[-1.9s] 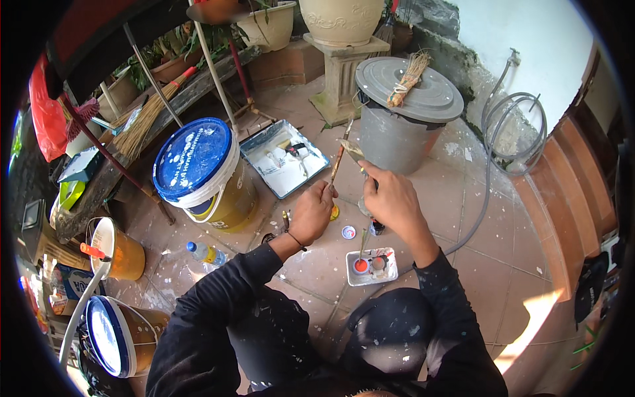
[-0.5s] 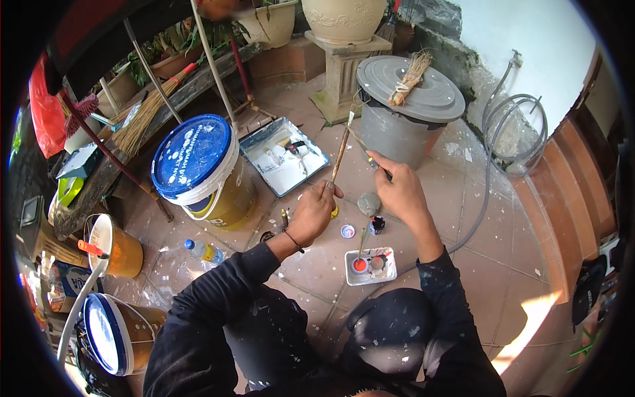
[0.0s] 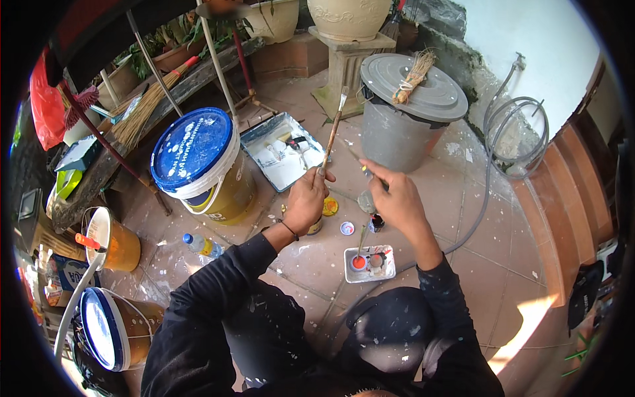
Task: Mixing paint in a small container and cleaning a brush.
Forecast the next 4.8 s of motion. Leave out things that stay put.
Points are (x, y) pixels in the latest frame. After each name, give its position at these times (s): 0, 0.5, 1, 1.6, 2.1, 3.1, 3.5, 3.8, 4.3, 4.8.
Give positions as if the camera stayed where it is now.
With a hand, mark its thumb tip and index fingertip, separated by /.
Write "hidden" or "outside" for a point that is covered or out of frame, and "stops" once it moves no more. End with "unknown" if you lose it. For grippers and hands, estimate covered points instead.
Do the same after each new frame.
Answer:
thin wooden-handled paintbrush: (328, 151) (331, 160) (336, 159) (331, 156) (333, 162) (333, 165) (343, 163) (339, 163) (329, 158) (332, 161)
putty knife with black and yellow handle: (363, 168) (363, 175) (364, 172) (361, 172) (367, 159) (366, 165) (378, 157) (381, 156) (361, 167) (363, 169)
left hand: (321, 170)/(329, 182) (328, 178)/(327, 190) (331, 181)/(325, 186) (324, 172)/(333, 184) (327, 175)/(334, 190) (329, 180)/(330, 192) (336, 180)/(341, 193) (330, 177)/(340, 187) (324, 177)/(324, 182) (328, 176)/(332, 183)
right hand: (372, 185)/(364, 168) (380, 177)/(371, 160) (383, 178)/(375, 162) (369, 183)/(360, 166) (376, 175)/(368, 159) (377, 178)/(369, 161) (386, 171)/(380, 156) (388, 171)/(383, 156) (373, 184)/(366, 168) (378, 176)/(371, 159)

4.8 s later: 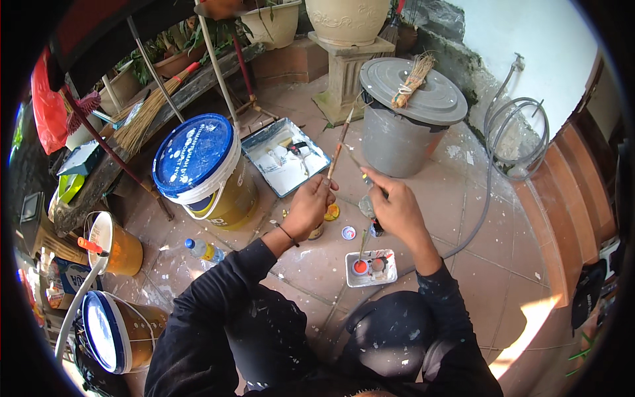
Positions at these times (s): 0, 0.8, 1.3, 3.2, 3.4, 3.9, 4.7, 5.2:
thin wooden-handled paintbrush: (332, 166) (335, 170) (317, 159) (288, 181) (263, 216) (198, 303) hidden hidden
putty knife with black and yellow handle: (363, 174) (369, 167) (375, 167) (372, 197) (359, 244) (444, 373) hidden hidden
left hand: (328, 181)/(332, 188) (327, 179)/(337, 187) (313, 174)/(325, 180) (312, 197)/(319, 213) (300, 244)/(303, 261) outside unknown
right hand: (378, 180)/(370, 163) (378, 183)/(370, 168) (383, 185)/(381, 161) (366, 223)/(377, 198) (367, 270)/(381, 248) outside/(464, 373) unknown

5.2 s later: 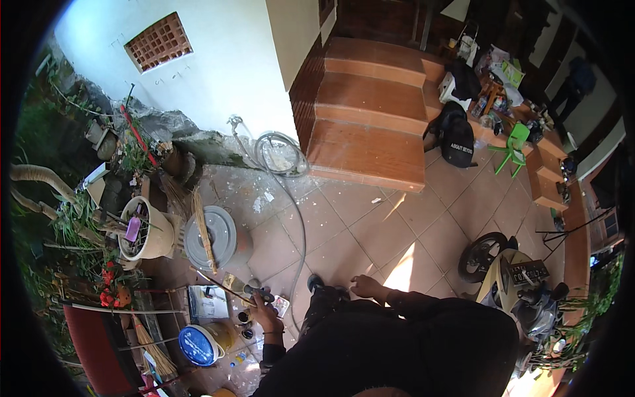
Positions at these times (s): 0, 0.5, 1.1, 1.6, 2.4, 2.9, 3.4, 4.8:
thin wooden-handled paintbrush: (228, 290) (210, 255) (240, 219) (232, 203) (213, 234) (228, 214) (253, 243) (317, 361)
putty knife with black and yellow handle: (247, 290) (233, 254) (262, 213) (256, 202) (234, 225) (238, 204) (266, 219) (310, 341)
left hand: (254, 291)/(262, 292) (237, 259)/(246, 262) (264, 214)/(270, 215) (259, 200)/(261, 207) (236, 223)/(242, 226) (244, 203)/(248, 203) (278, 217)/(278, 215) (321, 335)/(317, 329)
right hand: (352, 290)/(353, 281) (400, 284)/(403, 282) (411, 229)/(411, 228) (393, 192)/(394, 194) (382, 186)/(387, 190) (364, 168)/(368, 167) (345, 142)/(351, 143) unknown

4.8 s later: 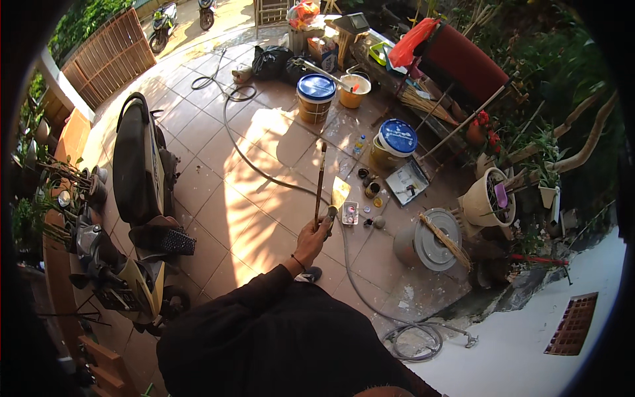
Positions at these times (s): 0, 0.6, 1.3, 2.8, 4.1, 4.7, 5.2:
thin wooden-handled paintbrush: (319, 189) (309, 182) (267, 191) (390, 216) (387, 250) (381, 252) (381, 231)
putty knife with black and yellow handle: (334, 206) (326, 200) (287, 202) (399, 242) (401, 271) (403, 257) (392, 258)
left hand: (328, 218)/(332, 221) (320, 210)/(325, 216) (281, 204)/(290, 207) (389, 256)/(392, 258) (372, 266)/(377, 275) (369, 264)/(372, 275) (371, 250)/(377, 258)

